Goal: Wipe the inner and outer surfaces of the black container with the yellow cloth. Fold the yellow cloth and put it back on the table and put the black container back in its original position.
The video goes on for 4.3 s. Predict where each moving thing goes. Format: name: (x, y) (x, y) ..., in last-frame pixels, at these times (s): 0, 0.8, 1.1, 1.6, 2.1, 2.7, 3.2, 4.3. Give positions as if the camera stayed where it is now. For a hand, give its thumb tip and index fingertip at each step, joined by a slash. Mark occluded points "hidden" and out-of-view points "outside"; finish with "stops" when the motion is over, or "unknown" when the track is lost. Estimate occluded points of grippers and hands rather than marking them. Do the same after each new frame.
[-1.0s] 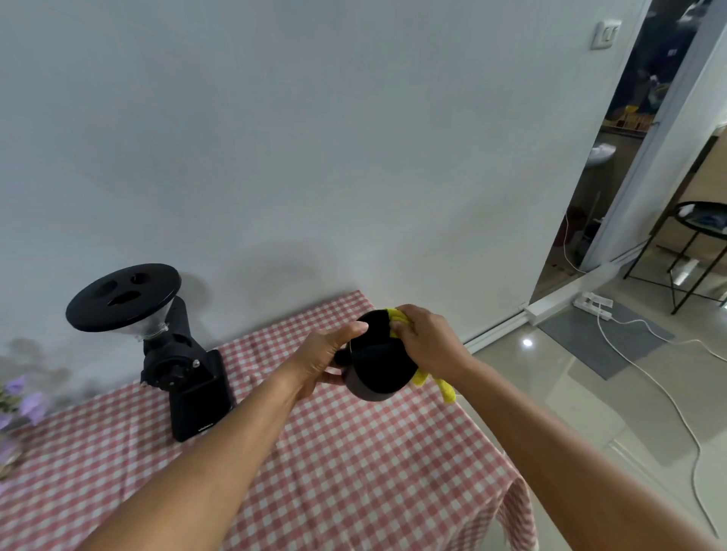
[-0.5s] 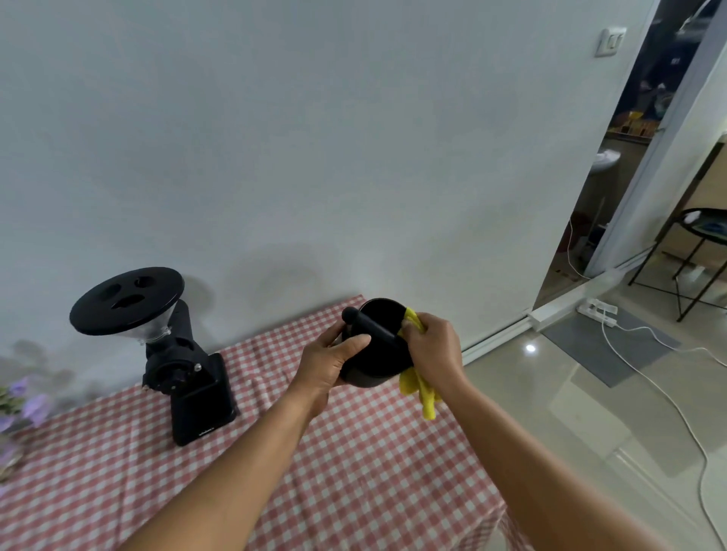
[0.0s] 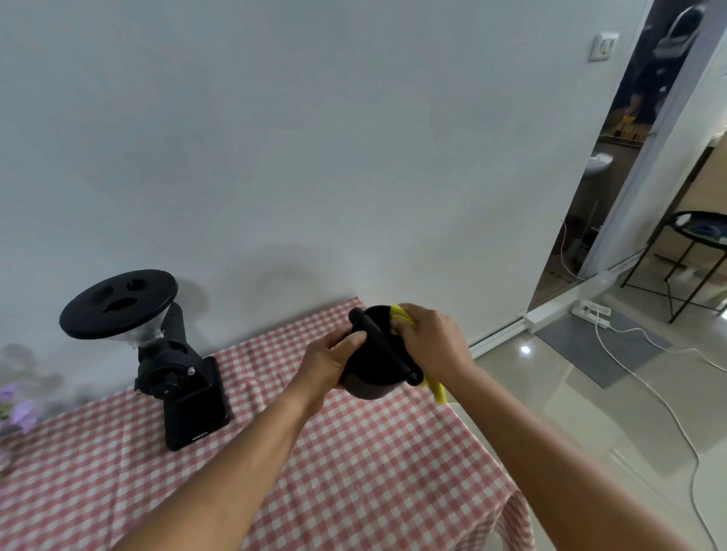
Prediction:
black container with crossbar: (377, 353) (360, 349) (363, 349) (359, 369) (341, 420) (318, 444) stops
yellow cloth: (425, 366) (394, 389) (397, 382) (394, 385) (380, 430) (353, 448) (376, 433) (481, 492)
left hand: (366, 331)/(371, 325) (342, 331)/(336, 324) (355, 318)/(347, 332) (345, 350)/(343, 362) (318, 409)/(321, 416) (291, 440)/(284, 443) (283, 421)/(265, 407) (460, 468)/(455, 462)
right hand: (401, 318)/(394, 320) (385, 333)/(387, 352) (390, 342)/(387, 332) (388, 343)/(387, 353) (371, 392)/(368, 401) (342, 415)/(346, 419) (375, 407)/(370, 406) (502, 433)/(488, 415)

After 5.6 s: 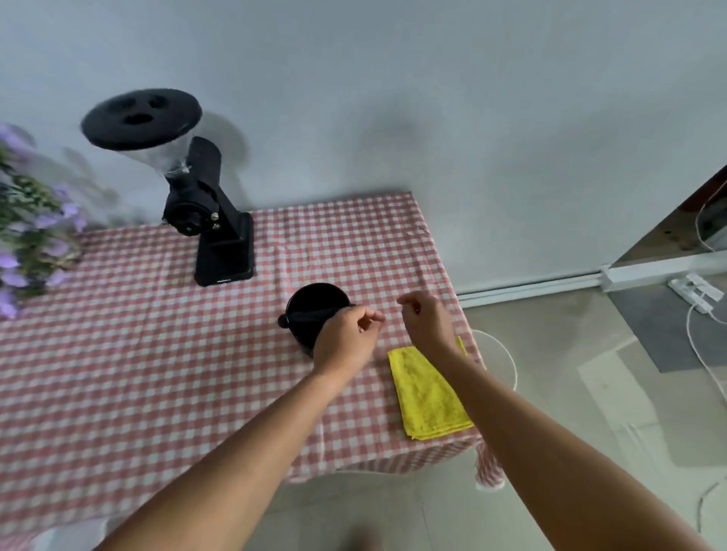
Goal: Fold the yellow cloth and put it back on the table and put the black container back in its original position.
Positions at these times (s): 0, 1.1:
black container with crossbar: (316, 317) (231, 291)
left hand: (378, 318)/(384, 318) (201, 283)/(203, 280)
right hand: (408, 308)/(397, 303) (258, 276)/(260, 269)

